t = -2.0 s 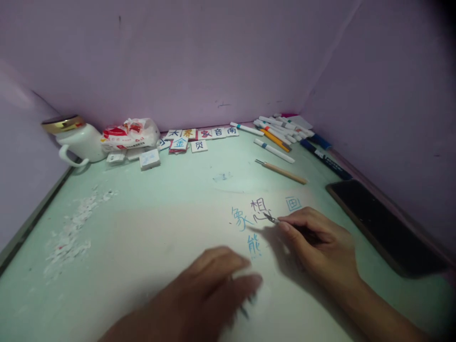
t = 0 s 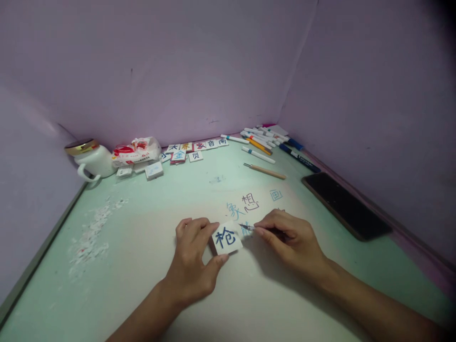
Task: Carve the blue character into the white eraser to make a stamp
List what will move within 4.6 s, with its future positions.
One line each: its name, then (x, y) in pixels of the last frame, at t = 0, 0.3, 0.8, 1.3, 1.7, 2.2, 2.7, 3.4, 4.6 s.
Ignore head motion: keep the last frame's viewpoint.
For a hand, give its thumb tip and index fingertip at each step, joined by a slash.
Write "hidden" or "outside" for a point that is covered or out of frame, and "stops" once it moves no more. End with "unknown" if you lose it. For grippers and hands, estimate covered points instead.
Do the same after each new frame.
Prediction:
white eraser with dark blue character: (227, 238) (227, 238) (227, 240) (227, 240) (224, 244) (224, 244) (225, 244) (226, 245) (231, 253)
black and silver carving knife: (269, 230) (269, 229) (270, 230) (270, 231) (269, 230) (269, 230) (270, 230) (264, 236) (263, 248)
left hand: (220, 248)/(219, 226) (220, 250)/(219, 228) (220, 252)/(219, 228) (222, 254)/(222, 228) (184, 241)/(199, 241) (202, 241)/(206, 226) (225, 256)/(223, 234) (225, 256)/(223, 234) (231, 262)/(228, 242)
right hand: (259, 227)/(255, 231) (258, 227)/(255, 232) (258, 228)/(255, 232) (259, 227)/(255, 232) (259, 227)/(256, 233) (259, 227)/(256, 232) (259, 226)/(257, 232) (262, 234)/(254, 235) (260, 246)/(248, 245)

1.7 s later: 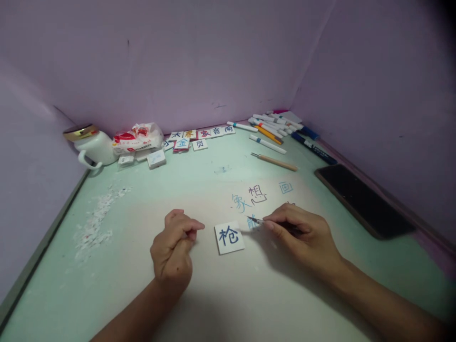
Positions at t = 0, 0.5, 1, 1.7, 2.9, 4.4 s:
white eraser with dark blue character: (229, 237) (229, 237) (230, 237) (231, 238) (236, 245) (238, 248)
black and silver carving knife: (279, 224) (279, 224) (280, 224) (273, 230) (272, 243) (267, 242)
left hand: (188, 233)/(204, 234) (206, 233)/(211, 218) (230, 248)/(228, 226) (230, 248)/(228, 226) (236, 255)/(234, 235) (238, 255)/(235, 235)
right hand: (268, 221)/(265, 227) (268, 221)/(265, 226) (268, 220)/(265, 226) (270, 228)/(262, 229) (268, 240)/(255, 239) (272, 241)/(261, 247)

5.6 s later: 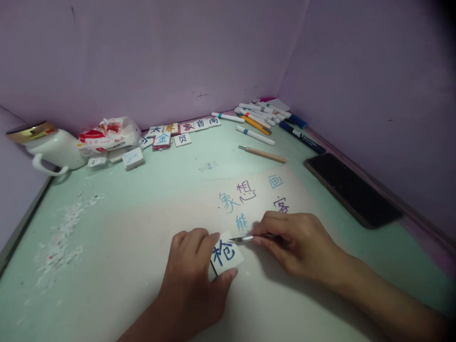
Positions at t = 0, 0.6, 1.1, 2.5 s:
black and silver carving knife: (261, 237) (257, 242) (257, 245) (257, 246)
right hand: (257, 238)/(252, 240) (260, 240)/(255, 246) (262, 241)/(256, 248) (264, 244)/(260, 254)

